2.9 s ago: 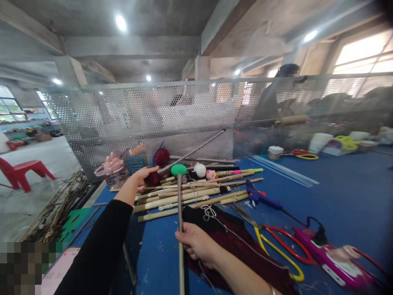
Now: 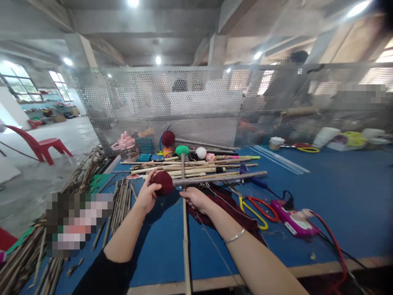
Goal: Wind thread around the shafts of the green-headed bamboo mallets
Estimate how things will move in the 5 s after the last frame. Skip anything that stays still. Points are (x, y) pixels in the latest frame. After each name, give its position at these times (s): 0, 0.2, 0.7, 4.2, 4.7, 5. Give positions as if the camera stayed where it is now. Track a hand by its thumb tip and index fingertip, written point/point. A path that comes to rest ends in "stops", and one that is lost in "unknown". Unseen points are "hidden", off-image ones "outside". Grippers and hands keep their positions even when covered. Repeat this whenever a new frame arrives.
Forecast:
green-headed bamboo mallet: (184, 205) (184, 204) (184, 201) (189, 183) stops
maroon-headed mallet: (206, 179) (208, 177) (211, 163) (212, 158) stops
gray thread: (212, 243) (211, 241) (210, 239) (226, 198) (226, 202) (229, 203)
left hand: (161, 184)/(159, 171) (164, 181)/(164, 176) (182, 181)/(178, 179) (173, 132)/(165, 135) (176, 138)/(165, 137) (175, 154)/(168, 150)
right hand: (179, 193)/(186, 196) (179, 195)/(186, 197) (181, 196)/(184, 197) (184, 185)/(183, 189) stops

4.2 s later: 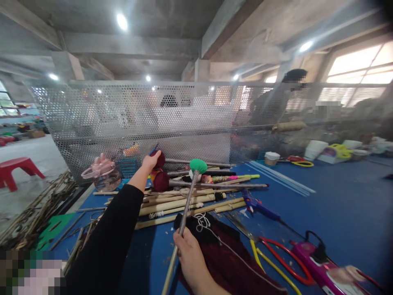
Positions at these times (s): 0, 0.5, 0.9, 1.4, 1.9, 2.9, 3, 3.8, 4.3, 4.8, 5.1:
green-headed bamboo mallet: (182, 227) (183, 229) (182, 232) (182, 230) (182, 229) (184, 227) (184, 227) (185, 225) (187, 221) (191, 221) (192, 221)
maroon-headed mallet: (208, 185) (208, 185) (208, 183) (209, 186) (208, 186) (207, 186) (205, 186) (198, 168) (213, 188) stops
maroon-headed mallet: (189, 162) (192, 164) (192, 164) (192, 164) (192, 163) (195, 165) (195, 165) (195, 165) (196, 159) (199, 177) (198, 176)
gray thread: (236, 254) (237, 260) (242, 264) (241, 261) (240, 259) (244, 264) (244, 264) (242, 256) (243, 257) outside outside
left hand: (160, 153)/(152, 156) (164, 160)/(151, 159) (163, 181)/(154, 175) (161, 174)/(158, 176) (159, 160)/(150, 161) (181, 181)/(180, 178) (182, 187)/(181, 186) (174, 166)/(172, 164) (170, 165)/(167, 149) (180, 201)/(176, 175) (171, 206)/(174, 185)
right hand: (175, 233)/(174, 238) (178, 232)/(176, 237) (177, 232)/(175, 239) (176, 233)/(174, 238) (176, 233)/(174, 238) (178, 234)/(175, 240) (177, 234)/(175, 239) (180, 233)/(177, 238) (181, 231)/(179, 238) (186, 223)/(184, 226) (187, 224)/(184, 227)

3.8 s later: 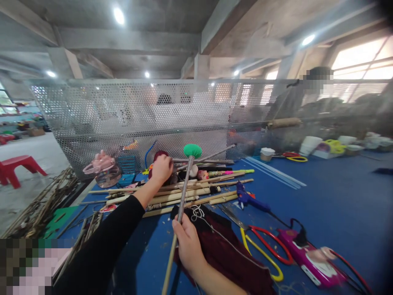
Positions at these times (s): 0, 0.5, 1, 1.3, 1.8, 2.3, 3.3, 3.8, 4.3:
maroon-headed mallet: (193, 162) (206, 181) (206, 181) (206, 181) (206, 181) (206, 181) (203, 181) (187, 162) (186, 164)
maroon-headed mallet: (192, 161) (192, 155) (195, 171) (194, 170) (185, 169) (193, 159) stops
gray thread: (230, 240) (231, 241) (205, 286) (204, 289) (204, 294) (201, 284) (227, 241) (227, 241) (201, 291)
left hand: (172, 162)/(170, 160) (167, 160)/(165, 145) (177, 194)/(173, 170) (168, 198)/(170, 178) (160, 191)/(161, 171) (164, 164)/(165, 148) (161, 164)/(159, 161) (171, 175)/(166, 174) (160, 180)/(159, 170)
right hand: (175, 221)/(173, 226) (176, 219)/(175, 225) (182, 212)/(180, 216) (182, 213)/(180, 216) (181, 215)/(179, 220) (180, 216)/(178, 220) (176, 219)/(174, 224) stops

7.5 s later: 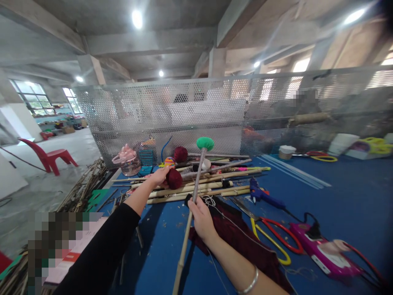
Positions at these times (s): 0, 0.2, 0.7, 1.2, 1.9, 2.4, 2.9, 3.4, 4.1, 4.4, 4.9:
green-headed bamboo mallet: (193, 202) (193, 201) (195, 200) (195, 198) (192, 199) (188, 213) (183, 217) (183, 219) (180, 228) (181, 225) (180, 224)
maroon-headed mallet: (206, 170) (207, 172) (208, 166) (212, 167) (215, 166) (212, 169) stops
gray thread: (217, 269) (217, 270) (217, 268) (216, 267) (210, 259) (224, 292) (219, 282) (218, 278) (217, 272) (217, 271) (218, 276)
left hand: (171, 165)/(173, 168) (180, 177)/(176, 169) (171, 157)/(168, 169) (172, 158)/(162, 158) (183, 155)/(179, 143) (194, 223)/(190, 224) (186, 221)/(187, 222) (187, 221)/(188, 225) (187, 225)/(183, 229) stops
right hand: (190, 201)/(189, 205) (190, 201)/(189, 205) (192, 200)/(191, 204) (192, 200)/(191, 204) (188, 202)/(188, 205) (187, 202)/(190, 204) (182, 213)/(183, 210) (181, 215)/(184, 214) (179, 214)/(183, 217) (179, 214)/(182, 216) (179, 215)/(182, 213)

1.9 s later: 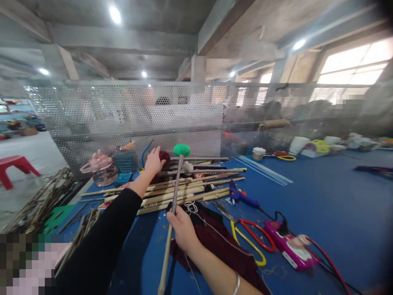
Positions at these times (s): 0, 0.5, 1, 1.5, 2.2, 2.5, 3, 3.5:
green-headed bamboo mallet: (174, 209) (168, 227) (162, 233) (163, 236) (160, 245) (160, 241) (160, 241) (163, 238)
gray thread: (192, 276) outside outside outside (200, 291) (199, 289) outside outside
left hand: (165, 160)/(160, 148) (175, 238)/(170, 238) (165, 237)/(167, 237) (166, 238)/(168, 241) (167, 241)/(163, 246) (167, 241)/(164, 243) (168, 244)/(165, 243) (169, 249)/(165, 245)
right hand: (169, 213)/(169, 216) (167, 215)/(170, 215) (161, 228)/(163, 224) (159, 232)/(164, 228) (158, 229)/(163, 231) (158, 229)/(163, 229) (159, 231)/(162, 227) (160, 232)/(164, 227)

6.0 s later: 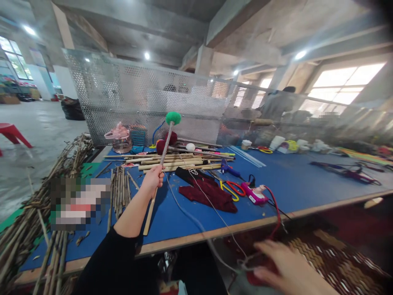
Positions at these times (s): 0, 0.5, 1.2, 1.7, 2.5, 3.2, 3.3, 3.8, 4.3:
gray thread: (220, 258) (195, 241) (202, 242) (211, 262) (182, 223) (184, 227) (183, 227) (184, 226) (180, 220)

